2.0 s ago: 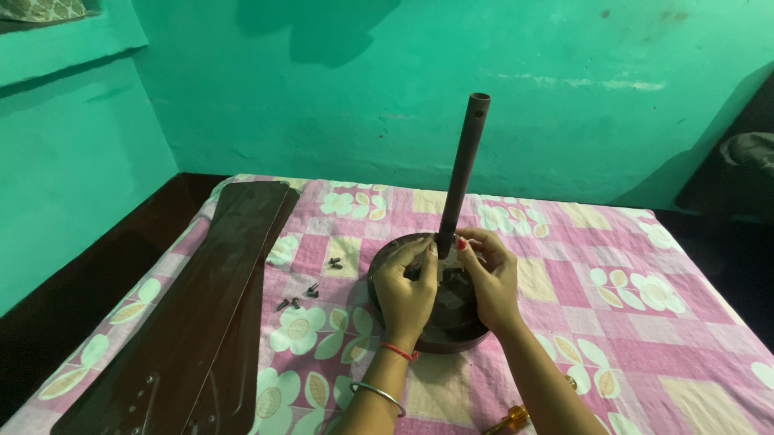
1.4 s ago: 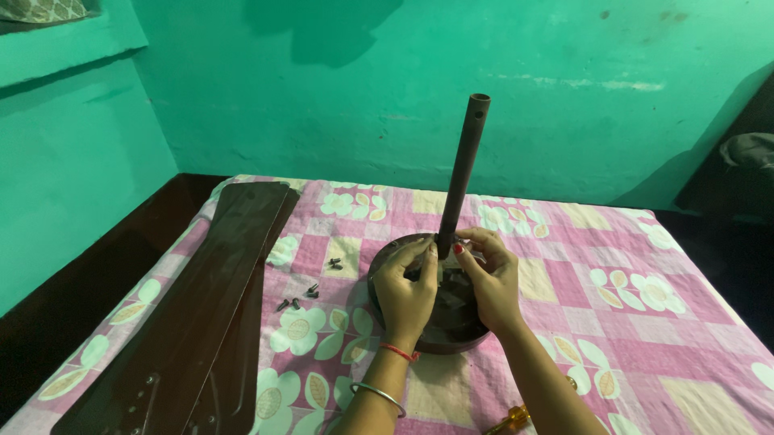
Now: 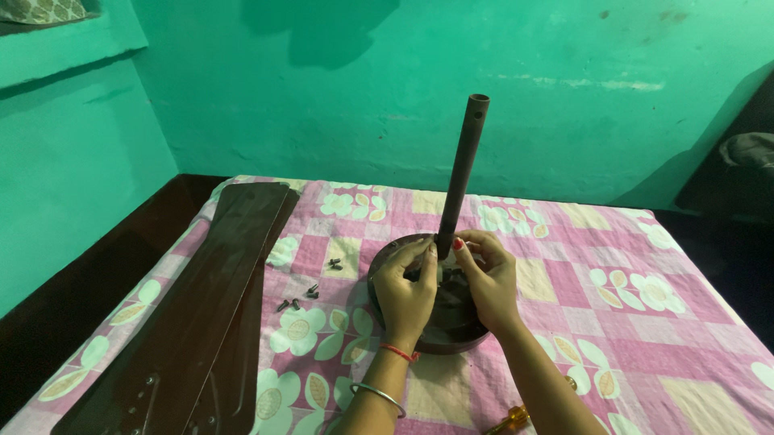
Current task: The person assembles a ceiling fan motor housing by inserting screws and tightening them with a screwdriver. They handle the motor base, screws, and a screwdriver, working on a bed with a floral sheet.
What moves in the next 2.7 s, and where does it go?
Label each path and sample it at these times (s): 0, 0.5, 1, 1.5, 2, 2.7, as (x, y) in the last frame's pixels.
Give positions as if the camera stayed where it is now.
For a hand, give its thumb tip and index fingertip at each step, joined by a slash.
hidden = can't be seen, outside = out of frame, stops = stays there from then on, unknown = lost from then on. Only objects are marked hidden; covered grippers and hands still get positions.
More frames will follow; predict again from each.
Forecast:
left hand: (431, 248)/(432, 240) (432, 248)/(433, 240) (433, 248)/(434, 240) (424, 259)/(421, 241) (288, 282)/(267, 263) (232, 333)/(166, 298)
right hand: (457, 246)/(453, 238) (456, 245)/(451, 238) (460, 245)/(453, 237) (486, 263)/(475, 249) (410, 336)/(474, 290) (238, 350)/(240, 298)

